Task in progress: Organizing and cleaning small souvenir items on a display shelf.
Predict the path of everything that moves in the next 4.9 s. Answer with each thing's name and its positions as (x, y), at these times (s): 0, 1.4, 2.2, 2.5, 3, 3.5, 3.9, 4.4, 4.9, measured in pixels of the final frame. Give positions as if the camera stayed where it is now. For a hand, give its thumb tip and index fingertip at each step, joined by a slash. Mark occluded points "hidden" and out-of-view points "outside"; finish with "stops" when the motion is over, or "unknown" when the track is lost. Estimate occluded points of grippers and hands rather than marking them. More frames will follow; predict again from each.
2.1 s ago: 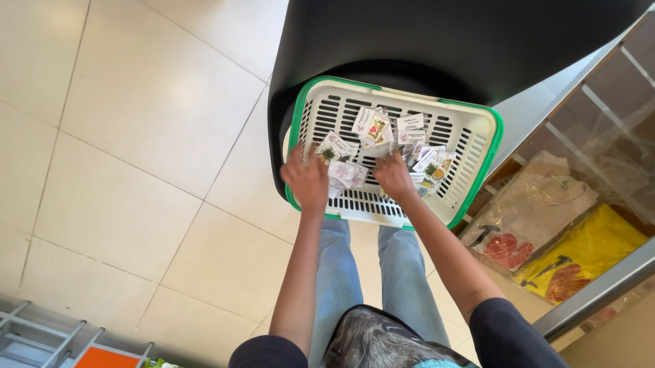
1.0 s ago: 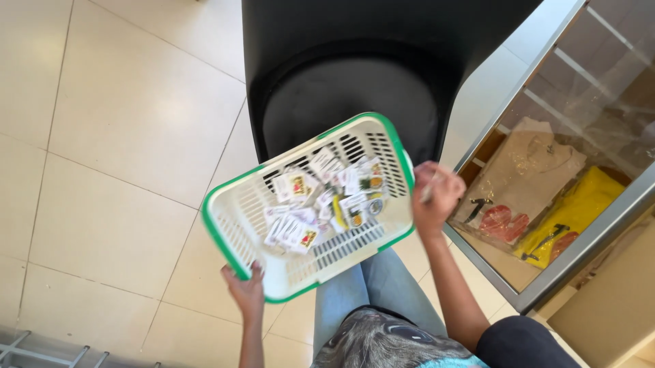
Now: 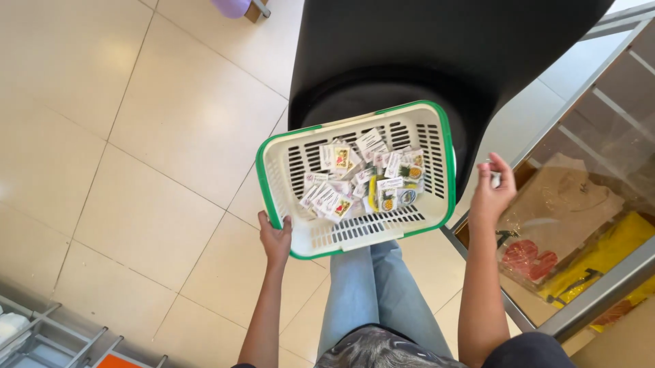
white basket with green rim: (356, 180) (335, 186) stops
red heart souvenir packet: (336, 205) (335, 212) (345, 201) (366, 192) (383, 203) stops
red heart souvenir packet: hidden hidden hidden hidden (342, 201) (371, 199) (376, 191) hidden hidden
red heart souvenir packet: hidden hidden hidden hidden hidden (314, 199) (315, 206) (332, 204) (358, 199)
left hand: (289, 218)/(274, 214) (335, 209)/(327, 204) (325, 197)/(314, 188) (322, 203)/(309, 189) (333, 209)/(332, 192) (318, 205)/(311, 192) (324, 205)/(321, 200) (337, 208)/(333, 202) (326, 200)/(315, 178)
right hand: (485, 164)/(492, 158) (355, 206)/(361, 192) (375, 194)/(378, 195) (391, 189)/(397, 194) (347, 202)/(357, 184) (373, 204)/(378, 196) (393, 191)/(404, 181) (355, 201)/(350, 187) (376, 197)/(383, 188)

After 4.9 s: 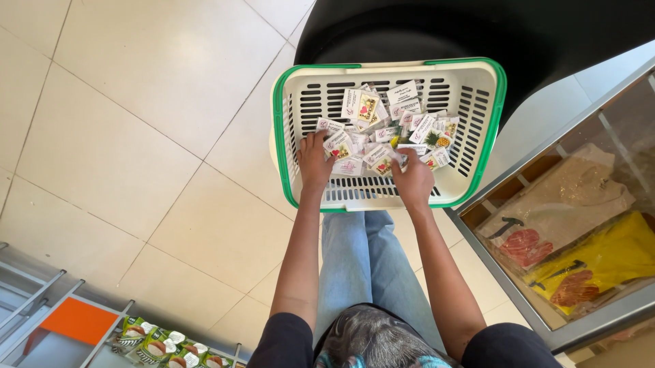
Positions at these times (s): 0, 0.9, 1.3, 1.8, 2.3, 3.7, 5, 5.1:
white basket with green rim: (387, 136) (387, 136) (387, 136) (387, 136) (387, 136) (411, 93) (378, 97) (377, 97)
red heart souvenir packet: (381, 160) (374, 172) (374, 172) (374, 172) hidden hidden hidden hidden
red heart souvenir packet: (361, 105) (363, 120) (359, 113) (349, 119) hidden hidden hidden hidden
pineapple souvenir packet: hidden hidden hidden hidden hidden (407, 143) (363, 131) (353, 133)
left hand: (335, 159)/(327, 133) (341, 151)/(328, 126) (347, 144)/(333, 128) (308, 147)/(293, 129) (326, 141)/(329, 130) (332, 137)/(319, 119) (358, 162)/(357, 153) (358, 162)/(355, 154)
right hand: (391, 162)/(399, 153) (369, 126)/(381, 116) (363, 137)/(364, 130) (360, 128)/(371, 121) (351, 145)/(357, 139) (400, 153)/(422, 142) (365, 148)/(386, 128) (356, 149)/(382, 126)

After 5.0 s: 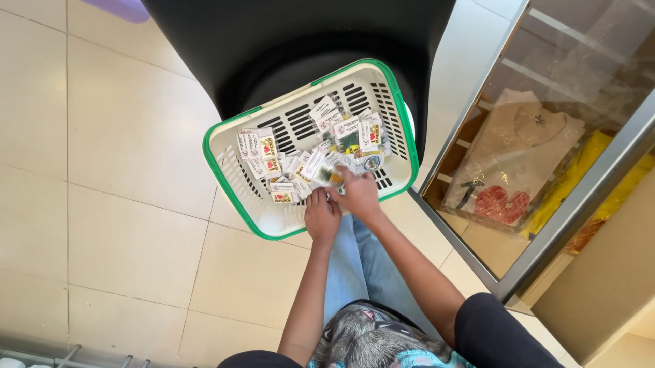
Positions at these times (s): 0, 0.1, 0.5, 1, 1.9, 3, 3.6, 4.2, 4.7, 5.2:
small white label card: hidden hidden hidden hidden (375, 137) (654, 65) hidden hidden hidden hidden
round blue souvenir packet: (372, 162) (372, 162) (365, 159) (359, 166) (327, 116) stops
pineapple souvenir packet: (323, 172) (316, 178) (313, 180) (313, 180) (313, 180) (313, 180) (313, 180) (306, 183) (324, 176) (341, 177)
right hand: (329, 189)/(339, 164) (321, 193)/(335, 164) (368, 159)/(382, 148) (360, 173)/(378, 164) (375, 130)/(371, 130) outside outside (312, 187)/(300, 168) (319, 181)/(319, 170) (357, 149)/(351, 130)

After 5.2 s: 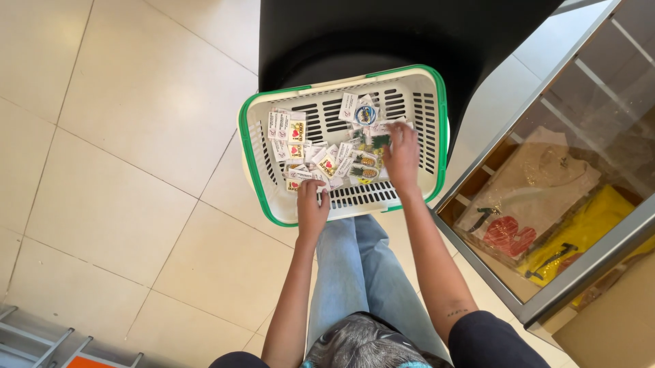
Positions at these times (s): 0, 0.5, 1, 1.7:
left hand: (324, 191)/(322, 185) (334, 180)/(339, 176) (364, 166)/(367, 162) (362, 180)/(348, 162)
right hand: (383, 148)/(384, 129) (371, 168)/(377, 161) (342, 186)/(353, 169) (374, 171)/(387, 144)

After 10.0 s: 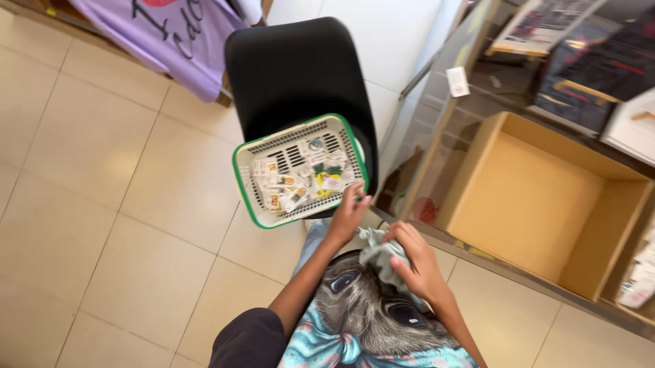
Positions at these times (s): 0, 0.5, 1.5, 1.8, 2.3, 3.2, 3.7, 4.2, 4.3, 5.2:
gray-green cleaning cloth: (385, 258) (330, 139) (306, 118) stops
green and yellow souvenir packet: (334, 175) (341, 175) (355, 176) (353, 181) (336, 181) (339, 182) (353, 182) stops
left hand: (368, 201)/(362, 184) (254, 274)/(254, 276) (269, 294)/(268, 293) (271, 294)/(271, 293) (272, 298)/(272, 296) stops
right hand: (390, 259)/(389, 244) (324, 152)/(331, 129) (346, 188)/(365, 175) (347, 188)/(356, 185) (337, 187)/(345, 174) (331, 193)/(341, 187) (345, 189)/(353, 185) (345, 189)/(367, 177) stops

